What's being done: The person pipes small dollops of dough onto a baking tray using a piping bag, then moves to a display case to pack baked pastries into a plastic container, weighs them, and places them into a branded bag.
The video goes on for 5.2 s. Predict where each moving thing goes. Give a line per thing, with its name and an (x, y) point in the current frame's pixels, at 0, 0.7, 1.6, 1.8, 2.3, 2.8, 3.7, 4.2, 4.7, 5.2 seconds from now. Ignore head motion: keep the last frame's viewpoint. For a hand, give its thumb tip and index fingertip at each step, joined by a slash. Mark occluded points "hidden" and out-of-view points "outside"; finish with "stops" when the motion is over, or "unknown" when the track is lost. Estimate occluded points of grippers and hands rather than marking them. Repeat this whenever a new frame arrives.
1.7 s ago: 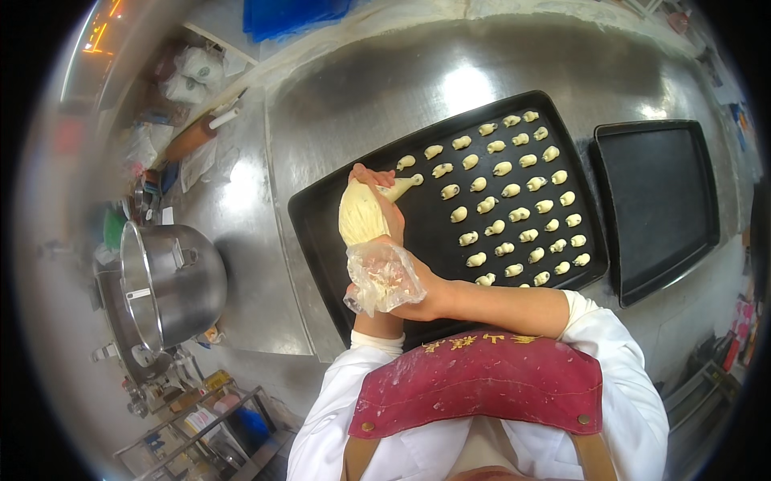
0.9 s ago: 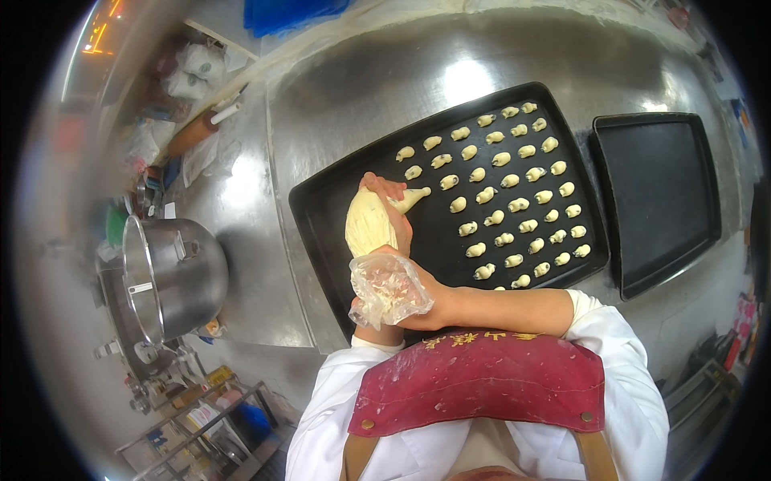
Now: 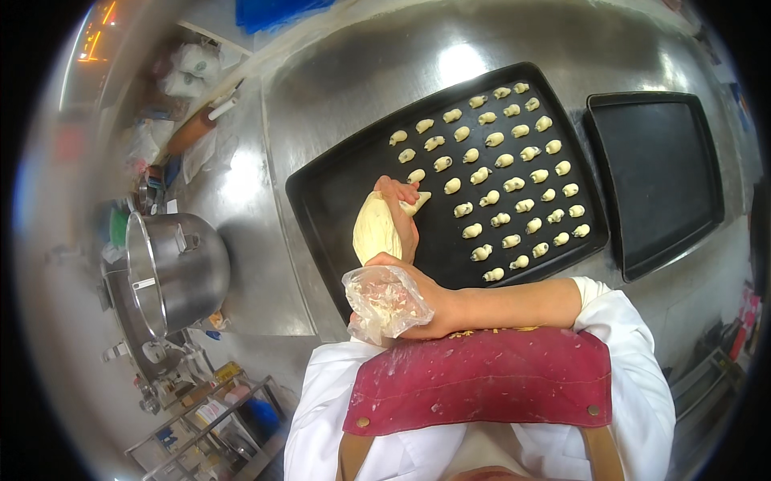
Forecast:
clear piping bag of dough: (378, 240) (371, 256) (382, 269) (393, 272) (397, 273) (408, 289) (416, 323) (421, 322) (391, 339) (339, 352)
left hand: (383, 178)/(398, 197) (372, 194)/(390, 217) (384, 210)/(396, 238) (404, 214)/(413, 240) (405, 219)/(413, 244) (428, 237)/(432, 262) (431, 266)/(442, 286) (441, 265)/(449, 290) (433, 301)/(411, 284) (393, 324)/(367, 312)
right hand: (376, 331)/(361, 312) (380, 348)/(367, 327) (386, 364)/(367, 346) (383, 364)/(373, 348) (383, 357)/(375, 341) (383, 380)/(376, 364) (405, 422)/(399, 405) (403, 413)/(396, 400) (378, 433)/(366, 417) (306, 403)/(315, 399)

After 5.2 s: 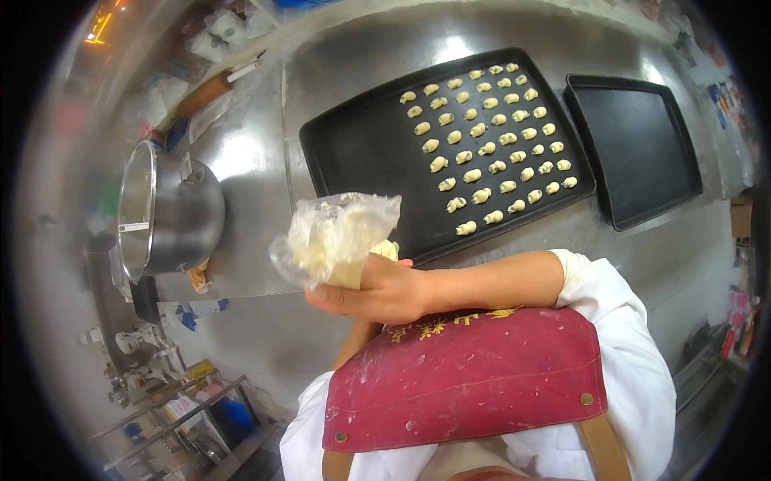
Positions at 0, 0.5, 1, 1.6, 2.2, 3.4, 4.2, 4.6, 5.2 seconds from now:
clear piping bag of dough: (352, 253) (343, 209) (338, 135) (339, 133) (337, 141) (342, 156) (355, 159) (353, 172) (359, 172)
left hand: (406, 239)/(379, 225) (364, 170)/(349, 170) (326, 101)/(343, 102) (330, 97)/(350, 101) (327, 107)/(345, 108) (337, 118)/(352, 123) (349, 121)/(367, 137) (352, 131)/(366, 153) (364, 138)/(373, 153)
right hand: (313, 292)/(320, 305) (333, 297)/(317, 277) (340, 199)/(324, 184) (346, 197)/(329, 168) (350, 211)/(329, 185) (356, 230)/(333, 207) (358, 225)/(344, 202) (366, 247)/(342, 222) (364, 241)/(344, 221)

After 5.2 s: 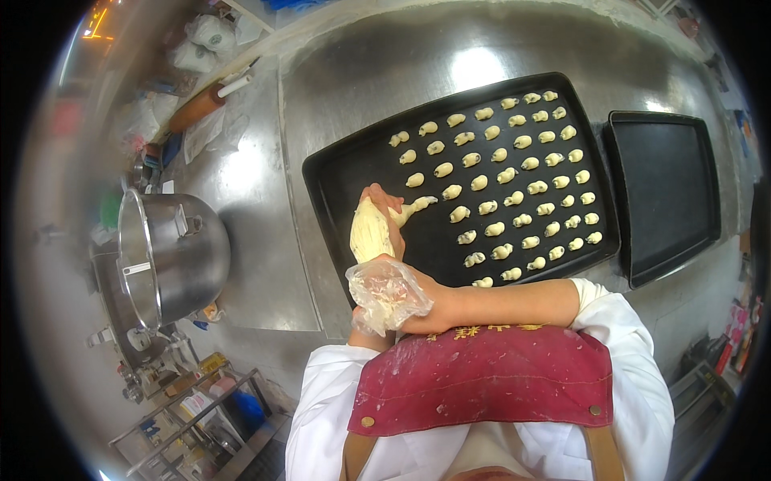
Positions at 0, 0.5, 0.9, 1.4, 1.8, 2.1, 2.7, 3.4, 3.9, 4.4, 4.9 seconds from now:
clear piping bag of dough: (372, 238) (379, 267) (378, 271) (378, 296) (388, 294) (392, 297) (398, 313) (410, 327) (407, 319) (381, 328) (319, 357)
left hand: (376, 186)/(386, 202) (385, 210)/(400, 228) (383, 213)/(399, 235) (377, 231)/(395, 254) (388, 232)/(406, 255) (381, 243)/(398, 265) (403, 250)/(416, 270) (424, 266)/(429, 286) (427, 269)/(425, 284) (416, 305)/(391, 279) (382, 343)/(366, 323)
right hand: (378, 326)/(358, 307) (382, 362)/(361, 340) (384, 361)/(367, 343) (387, 385)/(374, 372) (390, 382)/(384, 369) (393, 379)/(378, 366) (399, 400)/(387, 387) (399, 412)/(391, 401) (394, 403)/(385, 391) (365, 408)/(348, 395) (276, 392)/(318, 402)

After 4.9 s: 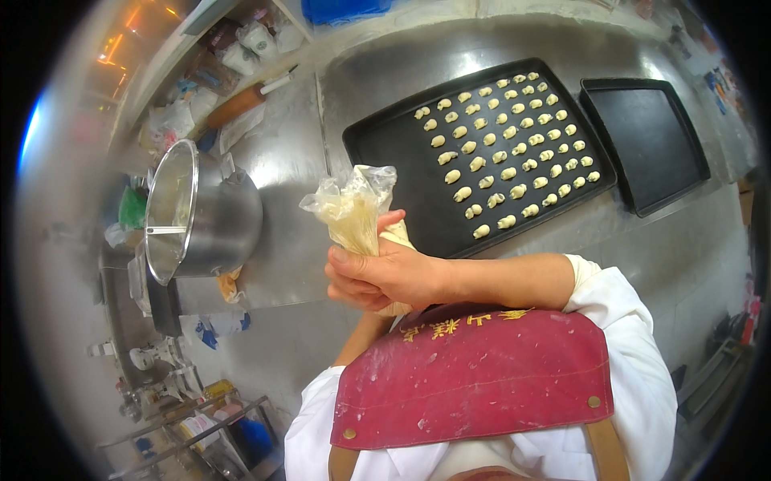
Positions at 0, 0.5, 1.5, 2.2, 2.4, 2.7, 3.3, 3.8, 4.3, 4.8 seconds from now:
clear piping bag of dough: (371, 244) (376, 210) (357, 140) (358, 138) (357, 145) (366, 147) (362, 153) (374, 160) (371, 164) (377, 179)
left hand: (430, 246)/(412, 229) (390, 182)/(390, 194) (345, 111)/(361, 112) (350, 109)/(364, 117) (346, 114)/(364, 120) (358, 116)/(376, 124) (358, 121)/(369, 129) (373, 128)/(387, 138) (368, 133)/(381, 145) (378, 147)/(393, 159)
right hand: (330, 248)/(369, 293) (362, 298)/(349, 283) (353, 191)/(345, 175) (361, 199)/(349, 179) (362, 208)/(349, 186) (367, 210)/(353, 189) (368, 224)/(354, 202) (373, 224)/(359, 206) (374, 233)/(358, 214) (379, 246)/(363, 224)

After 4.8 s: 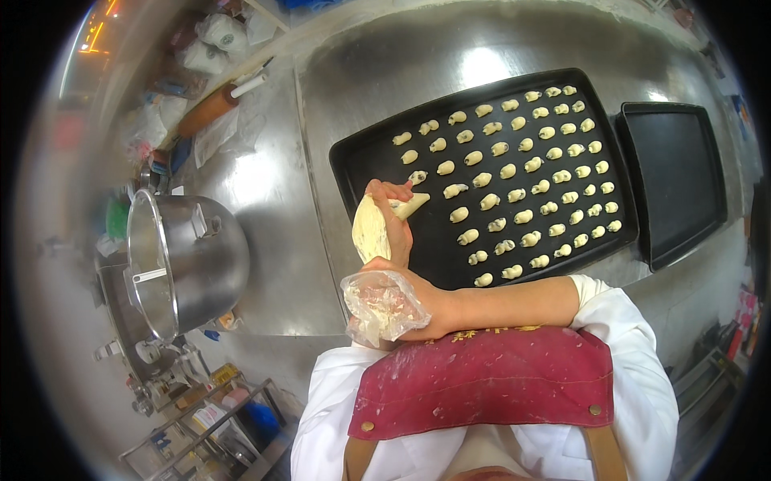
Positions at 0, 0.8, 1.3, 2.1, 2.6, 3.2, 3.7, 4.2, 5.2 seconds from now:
clear piping bag of dough: (372, 238) (368, 258) (379, 262) (397, 285) (394, 290) (403, 308) (402, 323) (408, 322) (381, 364)
left hand: (373, 183)/(392, 196) (368, 200)/(386, 220) (383, 205)/(396, 227) (405, 231)/(419, 250) (399, 237)/(411, 258) (413, 252)/(423, 272) (414, 268)/(423, 288) (422, 269)/(428, 291) (402, 335)/(402, 318)
right hand: (375, 331)/(357, 310) (379, 356)/(365, 338) (381, 357)/(369, 338) (390, 382)/(382, 368) (392, 384)/(385, 373) (397, 400)/(391, 390) (403, 414)/(392, 403) (399, 410)/(389, 401) (343, 428)/(338, 405)

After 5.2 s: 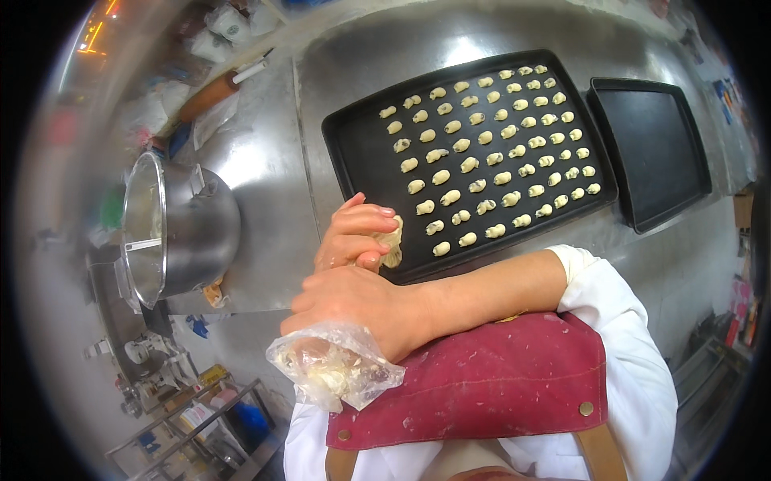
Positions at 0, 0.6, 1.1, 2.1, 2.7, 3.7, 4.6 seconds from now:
clear piping bag of dough: (364, 283) (374, 221) (308, 178) (319, 149) (310, 170) (287, 234) hidden
left hand: (384, 251)/(384, 240) (394, 151)/(409, 157) (289, 143)/(305, 139) (308, 111)/(324, 123) (318, 141)/(319, 143) (382, 225)/(373, 210) (697, 278)/(699, 273)
right hand: (323, 371)/(318, 341) (339, 324)/(340, 299) (309, 247)/(315, 233) (310, 210)/(307, 194) (308, 234)/(303, 223) (429, 294)/(418, 271) (694, 269)/(689, 269)

